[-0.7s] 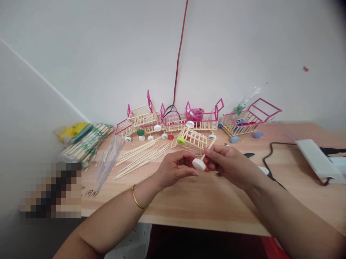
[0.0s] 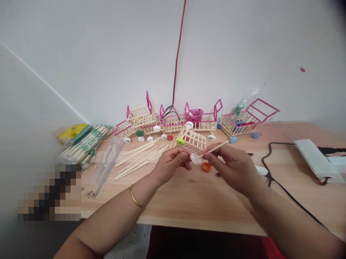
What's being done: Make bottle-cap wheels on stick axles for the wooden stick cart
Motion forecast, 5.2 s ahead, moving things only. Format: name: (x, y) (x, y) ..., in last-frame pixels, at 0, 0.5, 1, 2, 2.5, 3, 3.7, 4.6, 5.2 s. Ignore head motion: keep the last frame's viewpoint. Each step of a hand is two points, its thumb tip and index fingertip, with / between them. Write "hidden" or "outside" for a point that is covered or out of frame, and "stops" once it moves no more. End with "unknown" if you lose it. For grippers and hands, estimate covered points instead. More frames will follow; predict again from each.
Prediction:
left hand: (186, 154)/(190, 158) (195, 167)/(198, 158) (196, 170)/(197, 159) (197, 173)/(198, 161) (197, 173)/(197, 159) (197, 174)/(197, 160) (197, 175)/(198, 161) (198, 179)/(199, 158) (192, 162)/(193, 152)
right hand: (205, 153)/(205, 157) (203, 157)/(203, 161) (202, 158)/(205, 163) (201, 158)/(206, 164) (200, 159)/(205, 165) (199, 159)/(205, 166) (199, 159)/(204, 166) (199, 160)/(202, 165) (200, 157)/(203, 162)

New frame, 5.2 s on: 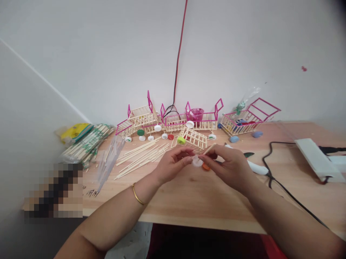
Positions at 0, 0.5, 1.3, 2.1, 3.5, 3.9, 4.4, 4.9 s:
left hand: (194, 161)/(195, 151) (189, 153)/(188, 158) (186, 154)/(183, 159) (200, 171)/(199, 157) (201, 173)/(199, 160) (201, 174)/(199, 152) (198, 170)/(200, 155) (200, 170)/(199, 160)
right hand: (201, 156)/(204, 161) (201, 156)/(205, 160) (202, 153)/(207, 159) (200, 157)/(203, 161) (201, 156)/(205, 163) (206, 150)/(210, 156) (207, 145)/(208, 155) (203, 147)/(205, 156)

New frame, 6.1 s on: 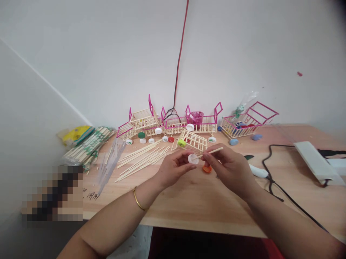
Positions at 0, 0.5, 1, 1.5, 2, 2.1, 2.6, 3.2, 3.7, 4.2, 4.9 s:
wooden stick axle with white bottle-cap wheel: (195, 158) (194, 159) (195, 159) (194, 159) (199, 164) (199, 165) (198, 165) (198, 165) (199, 159) (196, 165) (192, 165)
left hand: (198, 168)/(197, 156) (198, 168)/(197, 157) (199, 167)/(197, 158) (198, 169)/(196, 156) (199, 174)/(199, 155) (199, 175)/(200, 158) (199, 177)/(200, 161) (199, 172)/(199, 162) (191, 162)/(192, 162) (190, 157)/(193, 161) (194, 163)/(195, 162)
right hand: (204, 155)/(205, 156) (203, 155)/(204, 157) (203, 156)/(203, 159) (203, 156)/(204, 158) (208, 147)/(206, 158) (206, 147)/(205, 159) (204, 148)/(204, 159) (203, 149)/(204, 160) (208, 145)/(207, 155) (203, 151)/(207, 160) (194, 170)/(195, 153)

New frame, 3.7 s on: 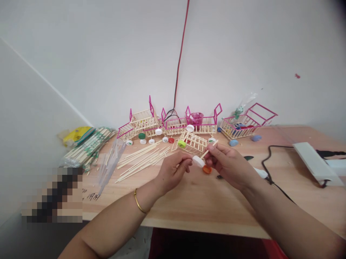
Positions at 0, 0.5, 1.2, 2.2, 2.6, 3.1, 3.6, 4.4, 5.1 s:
wooden stick axle with white bottle-cap wheel: (200, 160) (196, 165) (192, 165) (195, 163) (193, 159) (193, 161) (194, 162) (195, 161) (196, 167)
left hand: (192, 162)/(192, 163) (190, 158)/(193, 161) (195, 163)/(195, 163) (193, 163)/(194, 156) (188, 155)/(197, 155) (189, 157)/(196, 156) (191, 158)/(196, 158) (192, 162)/(197, 154) (200, 174)/(201, 163)
right hand: (208, 145)/(207, 156) (203, 152)/(207, 160) (194, 170)/(195, 154) (192, 169)/(189, 161) (192, 165)/(190, 155) (195, 166)/(193, 151) (197, 161)/(195, 163) (198, 159)/(198, 162) (206, 151)/(202, 146)

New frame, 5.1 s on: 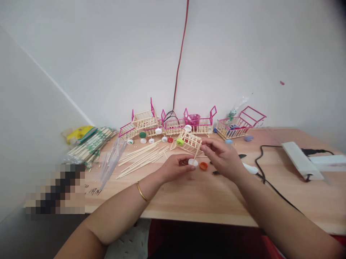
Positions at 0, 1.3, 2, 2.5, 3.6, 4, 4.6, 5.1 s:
wooden stick axle with white bottle-cap wheel: (194, 162) (187, 172) (190, 175) (200, 168) (203, 149) (195, 158) stops
orange bottle cap: (203, 166) (204, 166) (206, 148) (198, 170) stops
left hand: (196, 168)/(198, 159) (191, 157)/(191, 157) (194, 161)/(192, 160) (187, 153)/(184, 151) (193, 161)/(190, 155) (191, 160)/(193, 156) stops
right hand: (202, 147)/(198, 143) (205, 167)/(202, 161) (204, 151)/(200, 145) (204, 158)/(198, 155) (204, 156)/(203, 145) (198, 164)/(195, 156) (197, 164)/(194, 158) (197, 169)/(193, 158)

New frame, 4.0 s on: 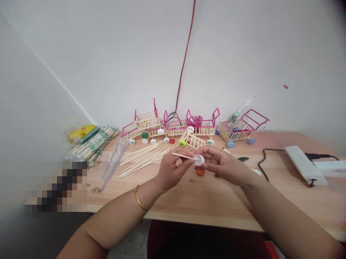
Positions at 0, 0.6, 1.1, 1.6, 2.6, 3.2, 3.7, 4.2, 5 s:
wooden stick axle with white bottle-cap wheel: (198, 160) (197, 161) (196, 161) (195, 164) (191, 158) (191, 164) (190, 162) (191, 162) (195, 173)
orange bottle cap: (200, 171) (200, 171) (200, 171) (200, 171) (200, 171) (207, 164) (200, 165) stops
left hand: (194, 161)/(196, 157) (195, 162)/(197, 159) (194, 161)/(196, 158) (195, 160)/(196, 163) (188, 154)/(191, 155) (193, 159)/(190, 163) (192, 157)/(190, 161) (192, 158)/(190, 162) (198, 168)/(199, 170)
right hand: (201, 165)/(198, 158) (200, 166)/(197, 159) (200, 170)/(195, 159) (202, 159)/(199, 154) (203, 161)/(209, 164) (206, 164)/(204, 162) (203, 168)/(198, 172) unknown

